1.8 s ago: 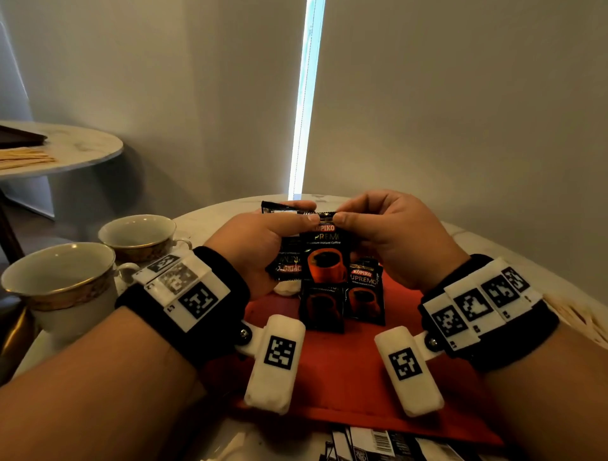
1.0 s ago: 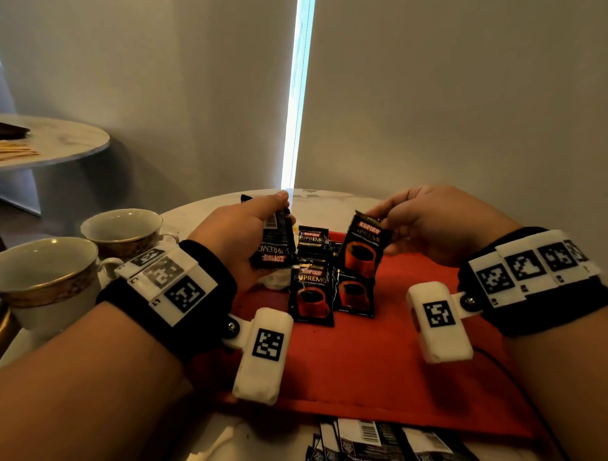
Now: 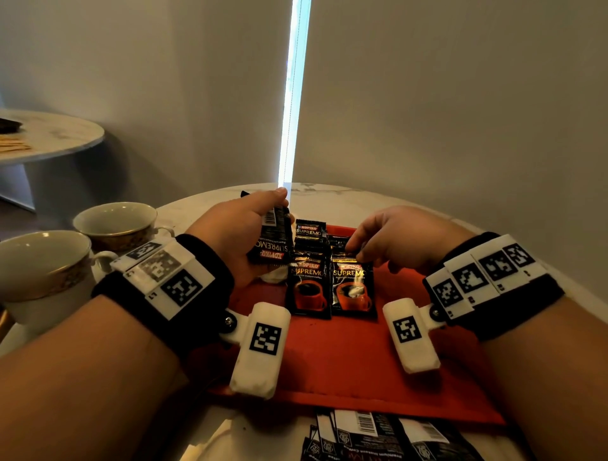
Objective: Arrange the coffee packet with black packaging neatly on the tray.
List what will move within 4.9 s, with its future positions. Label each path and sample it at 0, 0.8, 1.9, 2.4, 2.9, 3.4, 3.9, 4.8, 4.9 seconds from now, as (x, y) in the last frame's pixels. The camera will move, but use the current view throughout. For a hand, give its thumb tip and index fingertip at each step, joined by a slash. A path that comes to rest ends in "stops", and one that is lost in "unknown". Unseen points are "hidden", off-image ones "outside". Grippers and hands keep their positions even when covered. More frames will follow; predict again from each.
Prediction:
black Kopiko coffee packet: (270, 233) (269, 236) (287, 228) (329, 210) (308, 239) (307, 252) (309, 291) (308, 298) (308, 297)
black Kopiko coffee packet: hidden hidden hidden (266, 226) (274, 224) (273, 226) (268, 247) (275, 265) (275, 264)
left hand: (288, 191)/(295, 205) (272, 210)/(293, 208) (285, 218)/(299, 207) (289, 189)/(295, 204) (311, 213)/(313, 213) (310, 216)/(305, 219) (291, 222)/(306, 234) (299, 246)/(316, 259) (300, 245)/(317, 259)
right hand: (361, 259)/(349, 254) (360, 254)/(351, 250) (310, 248)/(302, 229) (344, 185)/(348, 181) (324, 214)/(326, 201) (319, 229)/(313, 213) (320, 270)/(308, 254) (323, 257)/(311, 247) (324, 255)/(312, 246)

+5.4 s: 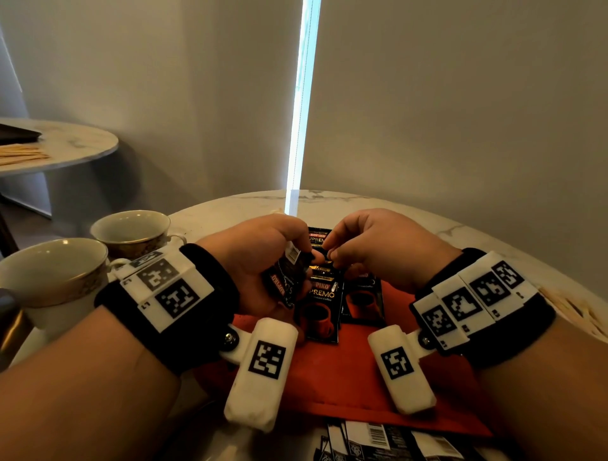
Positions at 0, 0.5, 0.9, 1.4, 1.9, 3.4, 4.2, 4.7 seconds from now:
black Kopiko coffee packet: (319, 308) (318, 311) (318, 326) stops
black Kopiko coffee packet: (287, 274) (286, 274) (285, 240) (303, 205) (313, 210) (324, 260) (369, 309) (367, 310)
left hand: (311, 254)/(325, 267) (311, 253)/(326, 266) (292, 217)/(324, 220) (298, 198)/(307, 199) (307, 200)/(305, 205) (322, 234)/(322, 221) (338, 261)/(340, 283) (337, 264)/(346, 288)
right hand: (335, 258)/(325, 251) (335, 258)/(326, 250) (335, 240)/(329, 238) (320, 236)/(309, 204) (327, 220)/(327, 210) (336, 229)/(332, 221) (377, 281)/(369, 278) (368, 282)/(366, 278)

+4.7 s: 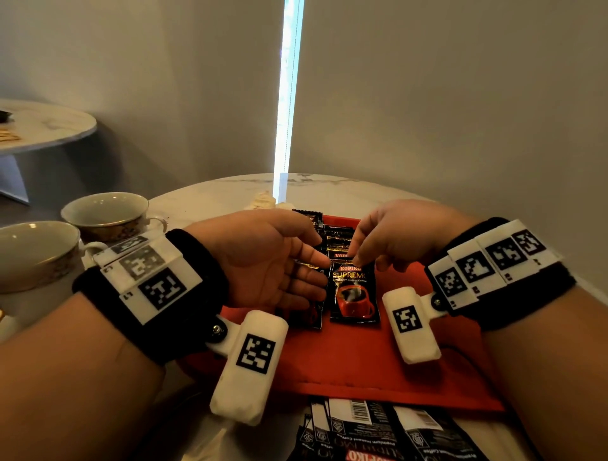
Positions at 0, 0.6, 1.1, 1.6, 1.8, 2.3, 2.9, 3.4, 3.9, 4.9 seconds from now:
bunch of black coffee packets: hidden hidden hidden outside outside outside outside (478, 266) (314, 240) (322, 247)
small stack of black coffee packets: hidden hidden hidden outside outside outside outside outside outside (531, 414)
left hand: (321, 245)/(331, 269) (319, 248)/(332, 272) (309, 222)/(326, 232) (289, 193)/(297, 197) (299, 196)/(308, 201) (311, 202)/(316, 209) (308, 192)/(317, 200) (413, 171)/(458, 238) (334, 194)/(344, 200) (347, 199)/(352, 216)
right hand: (354, 264)/(352, 259) (350, 267)/(354, 262) (348, 244)/(359, 244) (366, 217)/(364, 226) (396, 266)/(378, 273) outside/(466, 424) outside/(476, 419) (474, 329)/(486, 168) outside/(383, 380) (545, 400)/(492, 363)

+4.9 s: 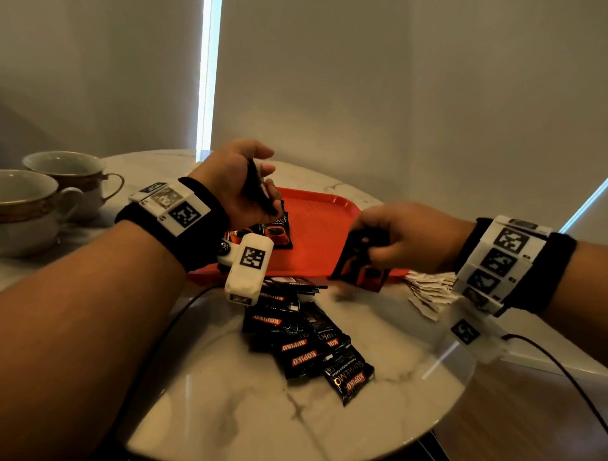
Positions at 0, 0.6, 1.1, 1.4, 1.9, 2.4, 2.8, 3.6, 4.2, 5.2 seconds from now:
bunch of black coffee packets: (258, 188) (286, 162) (270, 171) (267, 173) (268, 180) (268, 180) (265, 178) (260, 171) (267, 178) (261, 173)
small stack of black coffee packets: (362, 259) (307, 150) hidden hidden hidden hidden hidden hidden hidden hidden
black Kopiko coffee packet: (349, 375) (349, 375) (349, 375) (349, 371) (347, 317) (352, 292) (382, 178) hidden hidden hidden
left hand: (273, 158)/(276, 170) (259, 99)/(324, 145) (272, 143)/(283, 158) (266, 143)/(282, 164) (273, 153)/(279, 170) (272, 151)/(282, 171) (268, 148)/(285, 168) (263, 124)/(291, 155) (271, 144)/(297, 164) (266, 144)/(285, 151)
right hand: (367, 252)/(347, 240) (311, 158)/(303, 134) (330, 278)/(329, 238) (357, 387)/(307, 319) (357, 323)/(327, 305) (376, 301)/(351, 289) (388, 182)/(386, 186) (262, 193)/(278, 156) (284, 194)/(280, 158) (287, 182)/(274, 147)

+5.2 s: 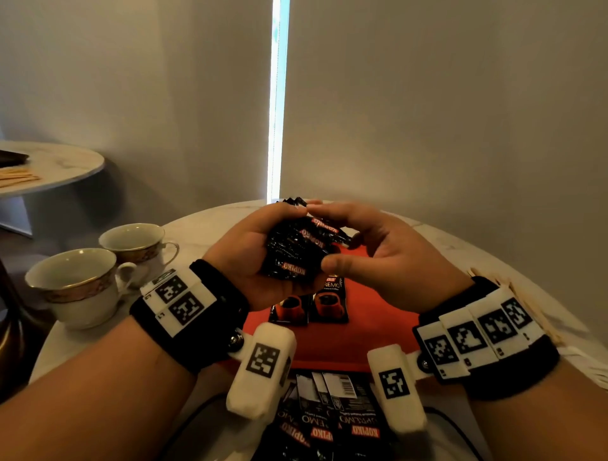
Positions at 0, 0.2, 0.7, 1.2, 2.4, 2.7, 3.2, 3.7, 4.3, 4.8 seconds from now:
bunch of black coffee packets: (297, 244) (294, 244) (294, 245) (292, 244) (258, 232) (258, 260) (264, 266) (266, 265) (267, 260) (266, 257)
black Kopiko coffee packet: (328, 231) (340, 205) (340, 263) (335, 261) (312, 255) (292, 301) (287, 312) stops
left hand: (303, 210)/(329, 213) (306, 219)/(321, 220) (321, 210)/(319, 205) (322, 229)/(320, 209) (285, 207)/(271, 207) (285, 243)/(278, 255) (291, 250)/(286, 258) (288, 248)/(282, 257) (287, 240)/(281, 248) (285, 239)/(280, 245)
right hand: (328, 255)/(313, 212) (366, 192)/(348, 212) (330, 232)/(329, 233) (330, 221)/(319, 232) (325, 266)/(319, 250) (321, 298)/(306, 292) (307, 303)/(304, 301) (305, 294)/(303, 297) (295, 309)/(289, 312) (346, 244)/(342, 266)

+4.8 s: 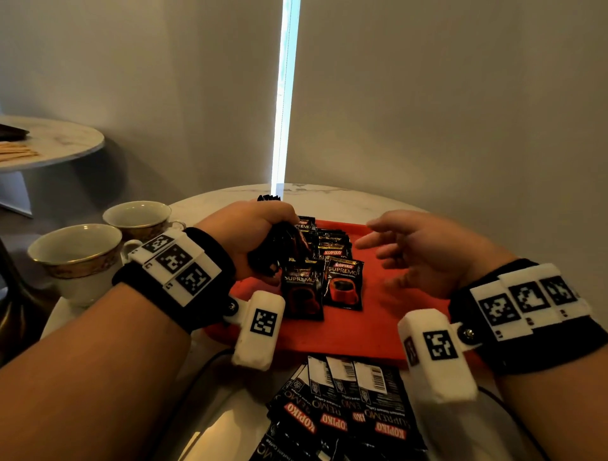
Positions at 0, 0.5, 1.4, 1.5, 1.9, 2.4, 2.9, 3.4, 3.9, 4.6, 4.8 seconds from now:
bunch of black coffee packets: (277, 240) (280, 240) (298, 225) (298, 227) (291, 228) (304, 230) (304, 230) (305, 229) (301, 227) (276, 211) (273, 212)
black Kopiko coffee packet: hidden hidden (324, 210) (323, 212) (364, 206) (358, 236) (350, 240) (351, 233) (339, 243) (344, 278) (340, 286)
left hand: (298, 221)/(292, 227) (301, 222)/(294, 227) (305, 181)/(321, 200) (307, 181)/(321, 199) (310, 202)/(317, 191) (337, 197)/(341, 202) (342, 218)/(342, 191) (330, 203)/(336, 184) (327, 211)/(331, 185) (281, 188)/(287, 164) (283, 188)/(288, 169)
right hand: (362, 228)/(356, 251) (350, 231)/(339, 264) (330, 230)/(331, 196) (330, 230)/(331, 201) (391, 172)/(385, 183) (359, 197)/(359, 205) (355, 202)/(331, 205) (353, 195)/(334, 204) (345, 217)/(341, 215) (355, 258)/(356, 250) (355, 267)/(353, 261)

